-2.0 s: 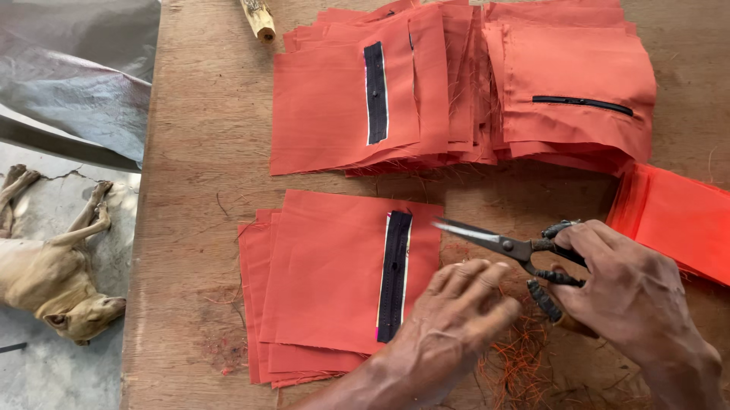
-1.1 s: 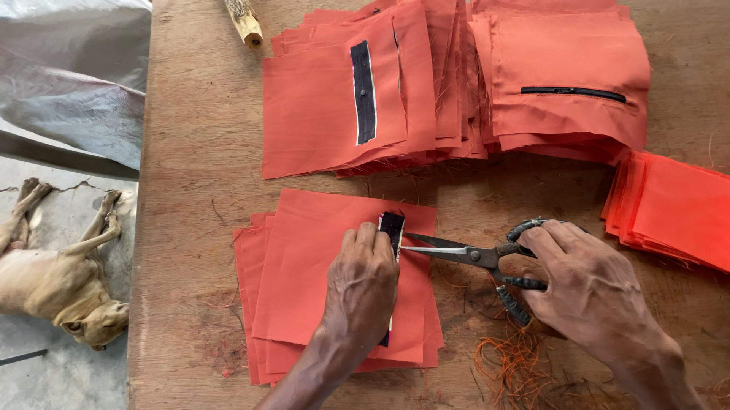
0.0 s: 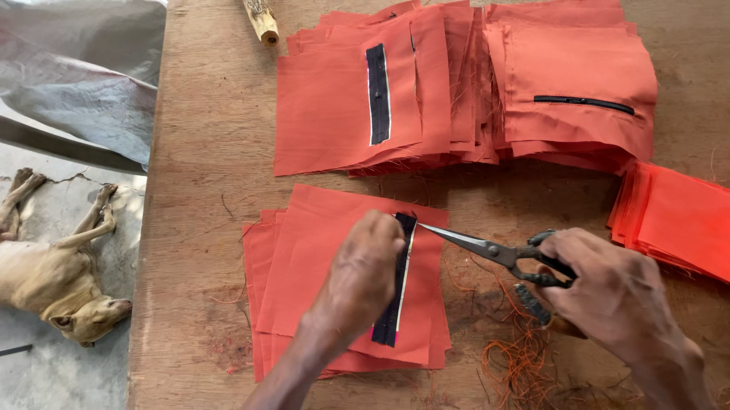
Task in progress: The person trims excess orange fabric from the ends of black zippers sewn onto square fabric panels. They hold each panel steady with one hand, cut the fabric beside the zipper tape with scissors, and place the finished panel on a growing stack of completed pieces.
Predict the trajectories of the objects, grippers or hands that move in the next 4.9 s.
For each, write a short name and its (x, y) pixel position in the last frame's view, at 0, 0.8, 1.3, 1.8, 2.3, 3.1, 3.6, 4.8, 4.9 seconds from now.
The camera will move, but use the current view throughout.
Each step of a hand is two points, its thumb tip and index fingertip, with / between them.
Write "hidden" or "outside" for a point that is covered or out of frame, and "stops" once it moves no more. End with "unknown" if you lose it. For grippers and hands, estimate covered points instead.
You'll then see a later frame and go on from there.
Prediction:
black-handled metal scissors: (504, 254) (569, 261) (553, 269) (543, 268) (538, 278) (515, 245) (520, 238) stops
orange fabric panel with black zipper: (356, 273) (351, 271) (351, 271) (356, 284) (360, 217) (381, 116) (375, 106) stops
left hand: (394, 244)/(396, 238) (477, 307)/(492, 298) (435, 285)/(431, 254) (397, 230)/(399, 214) (374, 146)/(380, 128) (456, 122)/(431, 55) (430, 263)/(413, 212) (401, 325)/(419, 302) (389, 329)/(405, 302)
right hand: (535, 276)/(546, 249) (599, 290)/(625, 265) (586, 309)/(611, 273) (582, 301)/(600, 266) (571, 297)/(587, 269) (534, 258)/(553, 237) (536, 241)/(555, 230) (542, 238)/(566, 233) (537, 240)/(559, 231)

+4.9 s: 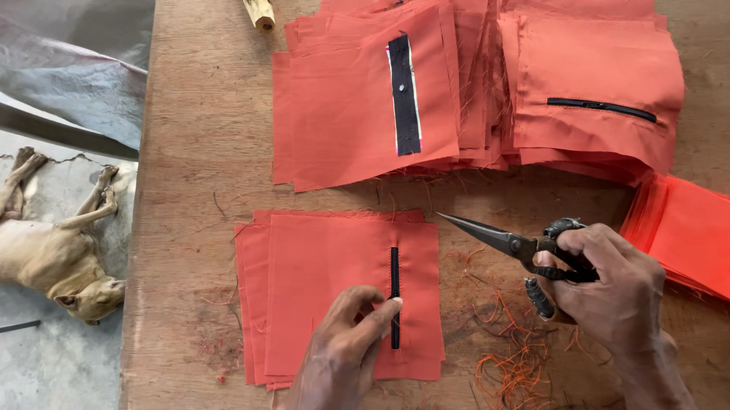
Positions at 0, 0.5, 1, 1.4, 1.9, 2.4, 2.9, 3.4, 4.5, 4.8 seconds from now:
black-handled metal scissors: (524, 248) (508, 327) (495, 326) (490, 328) (488, 326) (497, 318) (531, 325) (495, 336) (591, 295) (581, 295)
left hand: (383, 333)/(399, 308) (389, 326)/(394, 316) (377, 329)/(393, 318) (388, 324)/(392, 310) (379, 329)/(393, 309) (375, 325)/(393, 302) (393, 348)/(408, 344) (397, 328)/(392, 323) (506, 347)/(515, 340) (516, 335)/(548, 328)
right hand: (540, 248)/(563, 240) (553, 355)/(545, 306) (556, 347)/(537, 306) (541, 340)/(528, 307) (537, 339)/(526, 306) (552, 338)/(538, 307) (580, 350)/(586, 322) (552, 362)/(536, 314) (628, 320)/(656, 297) (612, 326)/(641, 291)

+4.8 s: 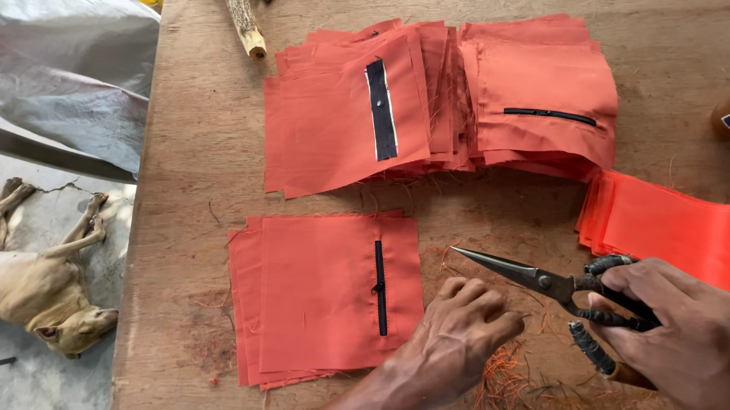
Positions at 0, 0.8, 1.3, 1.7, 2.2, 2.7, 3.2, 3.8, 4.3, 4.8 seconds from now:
black-handled metal scissors: (555, 286) (533, 275) (534, 274) (539, 286) (498, 305) (487, 293) (469, 266) (502, 256) (526, 261) (485, 287)
orange fabric panel with black zipper: (341, 294) (347, 295) (317, 206) (344, 295) (342, 302) (340, 301) (348, 305) stops
left hand: (497, 324)/(526, 315) (371, 237)/(360, 233) (323, 222)/(333, 204) (373, 366)/(385, 341) (390, 269)/(393, 253) (379, 246)/(383, 243) (385, 237)/(378, 242) (395, 247)/(404, 244) (476, 347)/(504, 334) (389, 285)/(379, 272)
right hand: (586, 313)/(607, 277) (566, 295)/(583, 264) (573, 298)/(586, 269) (579, 316)/(591, 280) (553, 334)/(542, 292) (534, 325)/(528, 284) (506, 296)/(502, 258) (539, 284)/(545, 261) (561, 298)/(575, 265) (533, 318)/(525, 271)

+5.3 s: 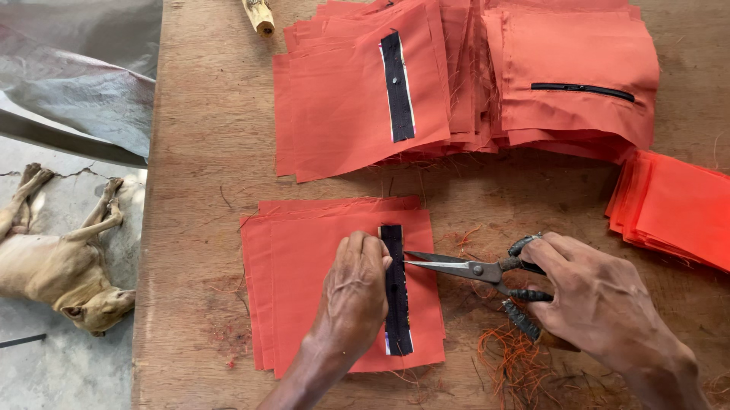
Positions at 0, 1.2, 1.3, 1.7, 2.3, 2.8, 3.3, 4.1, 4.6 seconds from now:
black-handled metal scissors: (488, 272) (490, 271) (489, 272) (490, 273) (480, 269) (506, 260) (582, 262) (565, 291) (521, 325)
left hand: (389, 259)/(384, 262) (385, 272)/(388, 275) (381, 281)/(389, 276) (390, 257)/(378, 259) (390, 252)/(380, 256) (399, 254)/(388, 258) (464, 281)/(491, 259) (385, 335)/(416, 332) (387, 341)/(400, 328)
right hand: (541, 298)/(533, 256) (545, 298)/(535, 257) (541, 297)/(533, 259) (540, 296)/(531, 255) (529, 292)/(520, 245) (544, 276)/(551, 254) (612, 285)/(638, 268) (601, 306)/(618, 283) (576, 355)/(569, 306)

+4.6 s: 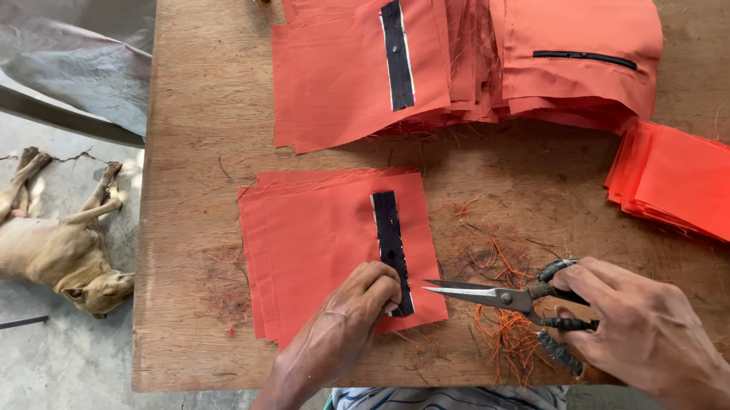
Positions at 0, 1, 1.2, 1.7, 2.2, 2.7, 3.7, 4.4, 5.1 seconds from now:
black-handled metal scissors: (518, 301) (552, 249) (558, 244) (547, 236) (539, 220) (544, 215) (516, 197) (510, 177) (510, 177)
orange fabric panel with black zipper: (351, 259) (344, 265) (344, 265) (344, 265) (344, 265) (352, 274) (388, 62) stops
left hand: (385, 312)/(398, 299) (506, 309)/(497, 304) (445, 228)/(485, 269) (476, 291)/(485, 213) (483, 282)/(483, 239) (360, 214)/(357, 208) (416, 71)/(488, 105) (415, 196)/(487, 230) (398, 212)/(484, 227)
right hand: (572, 329)/(565, 281) (592, 291)/(612, 248) (589, 285)/(611, 240) (590, 272)/(596, 228) (584, 254)/(590, 216) (581, 248)/(595, 206) (544, 228)/(553, 187) (502, 249)/(500, 201) (486, 235)/(490, 222)

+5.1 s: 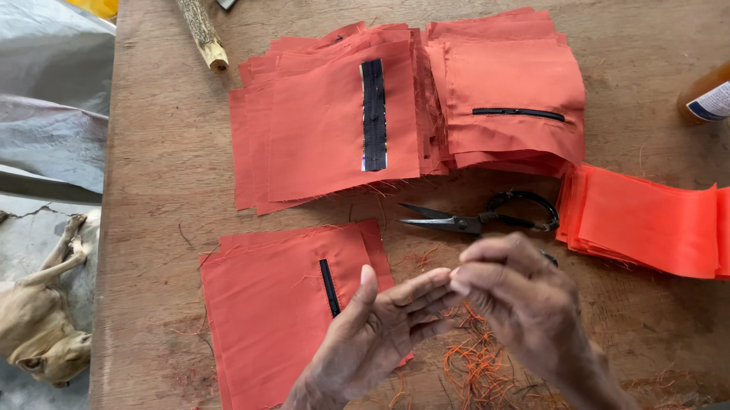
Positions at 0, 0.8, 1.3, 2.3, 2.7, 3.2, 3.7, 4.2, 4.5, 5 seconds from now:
left hand: (364, 267)/(450, 274) (367, 278)/(449, 258) (373, 290)/(447, 263) (411, 344)/(450, 290) (432, 317)/(423, 294) (438, 276)/(438, 271) (443, 284)/(450, 274) (444, 284)/(439, 284) (452, 292)/(450, 283) (451, 291)/(451, 295)
right hand: (450, 285)/(452, 273) (426, 296)/(434, 286) (434, 297)/(440, 293) (450, 293)/(458, 289) (472, 302)/(458, 301) (504, 335)/(461, 293) (512, 347)/(470, 293) (499, 351)/(456, 293) (480, 352)/(456, 295) (513, 351)/(457, 299)

